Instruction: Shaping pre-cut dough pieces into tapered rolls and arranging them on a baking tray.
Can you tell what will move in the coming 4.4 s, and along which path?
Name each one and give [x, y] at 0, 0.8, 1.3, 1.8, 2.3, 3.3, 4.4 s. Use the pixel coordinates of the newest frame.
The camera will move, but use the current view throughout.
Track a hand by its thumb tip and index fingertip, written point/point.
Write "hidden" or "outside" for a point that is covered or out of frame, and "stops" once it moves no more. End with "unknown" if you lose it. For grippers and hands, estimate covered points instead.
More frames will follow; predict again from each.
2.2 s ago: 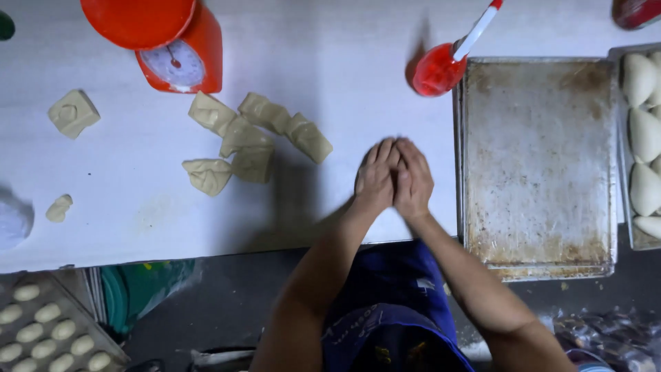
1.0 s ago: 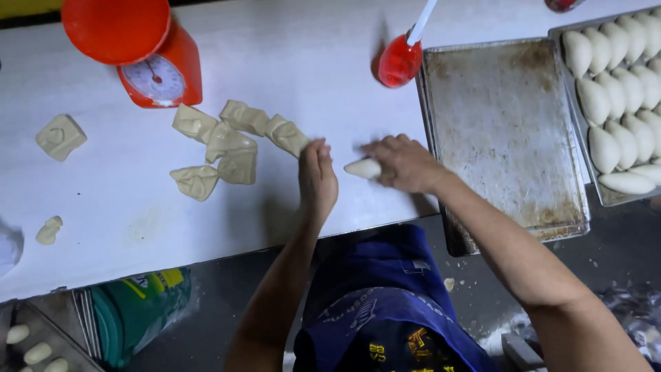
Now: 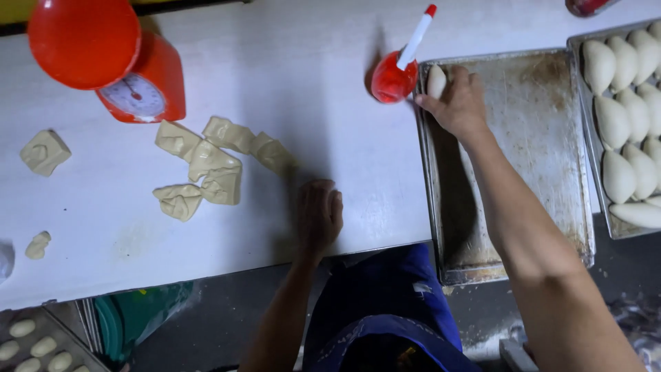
pale dough piece: [273, 153] [276, 154] [289, 184] [325, 220] [327, 207] [334, 170] [330, 175]
left hand: [336, 194]/[334, 188] [333, 194]/[326, 186] [298, 215]/[308, 211] [301, 213]/[313, 201] [309, 192]/[325, 203] [334, 205]/[300, 173] [325, 164]/[321, 155]
right hand: [424, 99]/[447, 76] [272, 138]/[264, 114] [304, 198]/[283, 163] [324, 217]/[332, 194] [351, 192]/[337, 194] [352, 181]/[356, 156] [349, 176]/[339, 173]

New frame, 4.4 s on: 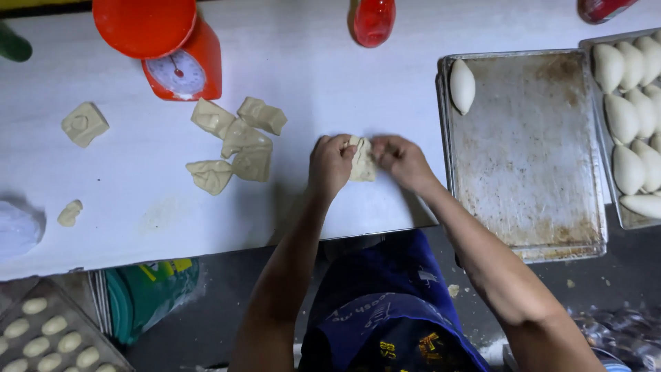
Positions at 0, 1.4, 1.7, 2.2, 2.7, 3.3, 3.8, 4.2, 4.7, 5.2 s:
pale dough piece: [359, 159] [358, 174] [351, 168] [358, 172] [363, 172] [354, 150] [356, 146] [358, 143] [357, 149] hidden
left hand: [355, 149]/[351, 141] [350, 164]/[345, 145] [351, 166]/[351, 154] [353, 170]/[348, 151] [359, 161]/[356, 140] [355, 137]/[350, 108] [354, 148]/[356, 123] [362, 149]/[358, 130] [356, 151]/[354, 127] [356, 156]/[354, 134]
right hand: [379, 160]/[370, 156] [344, 125]/[355, 133] [350, 123]/[353, 150] [347, 124]/[356, 141] [359, 119]/[362, 132] [353, 96]/[360, 110] [359, 115]/[363, 123] [360, 105]/[357, 131] [362, 113]/[364, 128] [363, 120]/[367, 130]

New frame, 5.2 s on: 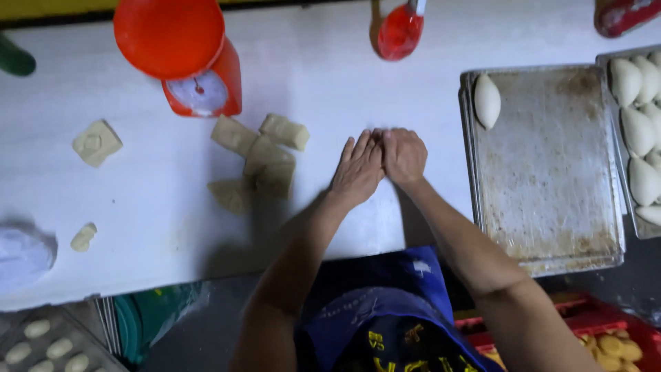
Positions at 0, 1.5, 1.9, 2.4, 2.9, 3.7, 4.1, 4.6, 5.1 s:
pale dough piece: hidden hidden hidden hidden [411, 175] [510, 87] [510, 99] stops
pale dough piece: [284, 131] [284, 131] [284, 131] [284, 131] [284, 131] [284, 131] [287, 129] [374, 168] [369, 183]
left hand: [384, 174]/[381, 150] [401, 166]/[406, 145] [401, 174]/[401, 149] [403, 141]/[397, 130] [364, 172]/[365, 159] [377, 172]/[372, 163] [284, 137]/[276, 123] [365, 181]/[365, 144] [341, 168]/[361, 166]
right hand: [393, 138]/[393, 147] [411, 165]/[410, 137] [395, 196]/[394, 158] [418, 150]/[409, 125] [415, 196]/[403, 166] [505, 87]/[523, 71] [374, 215]/[374, 193] [414, 161]/[393, 154] [366, 200]/[369, 173]

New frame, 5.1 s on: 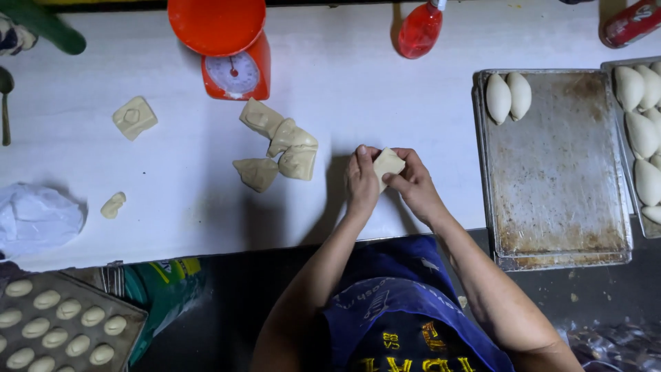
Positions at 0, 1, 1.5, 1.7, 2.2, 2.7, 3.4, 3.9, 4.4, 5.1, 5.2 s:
pale dough piece: [386, 166] [395, 157] [401, 162] [400, 157] [395, 154] [398, 157] [399, 165] [392, 165] [397, 171] [401, 170] [402, 162]
left hand: [363, 148]/[380, 149] [384, 141]/[395, 162] [400, 170]/[394, 168] [390, 174]/[368, 148] [398, 181]/[391, 145] [392, 148]/[386, 140] [393, 150]/[392, 148] [380, 160]/[378, 142] [387, 160]/[382, 137] [392, 162]/[387, 137] [397, 161]/[389, 139]
right hand: [384, 181]/[387, 156] [415, 134]/[394, 155] [415, 161]/[417, 161] [427, 168]/[440, 145] [400, 171]/[399, 159] [398, 147]/[397, 134] [397, 115]/[391, 140] [382, 121]/[391, 130] [381, 120]/[387, 129] [393, 122]/[397, 133] [391, 121]/[387, 141]

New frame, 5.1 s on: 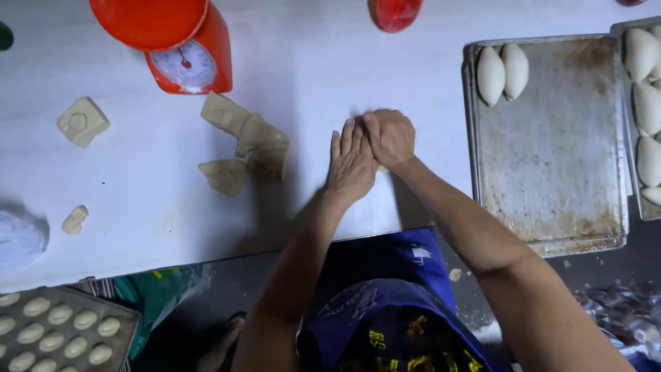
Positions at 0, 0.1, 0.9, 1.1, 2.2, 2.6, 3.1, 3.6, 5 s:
pale dough piece: [382, 166] [383, 157] hidden hidden hidden hidden hidden hidden [559, 50]
left hand: [374, 157]/[367, 128] [378, 155]/[369, 129] [378, 160]/[377, 138] [382, 154]/[381, 127] [380, 160]/[381, 136] [378, 186]/[378, 157] [408, 172]/[411, 148] [404, 169]/[407, 146] [384, 154]/[379, 144]
right hand: [372, 112]/[378, 121] [370, 111]/[369, 130] [388, 126]/[386, 133] [387, 120]/[387, 127] [388, 133]/[391, 136] [384, 164]/[381, 140] [400, 172]/[393, 136] [398, 180]/[399, 138] [544, 60]/[536, 55]

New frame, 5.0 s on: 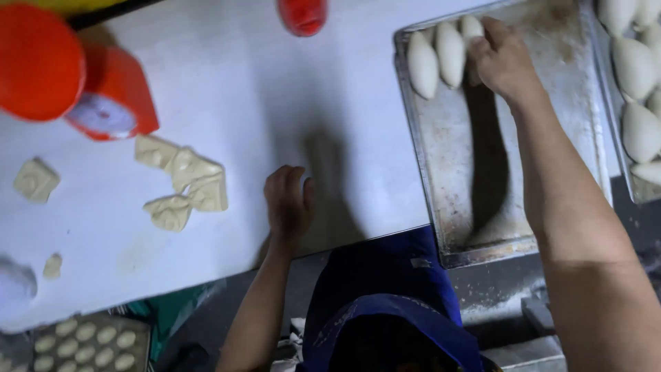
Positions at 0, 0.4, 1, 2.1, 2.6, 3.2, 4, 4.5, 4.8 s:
pale dough piece: [473, 39] hidden hidden [469, 54] stops
pale dough piece: [36, 180] [36, 180] [36, 180] [288, 187] [311, 176] [317, 192] [329, 155] [325, 161] [338, 157]
left hand: [308, 178]/[302, 169] [282, 195]/[275, 180] [31, 186]/[29, 197] [237, 253]/[227, 219] [236, 192]/[274, 195] [269, 184]/[298, 197] [324, 205]/[308, 168] [303, 186]/[299, 167] [315, 153]/[308, 147]

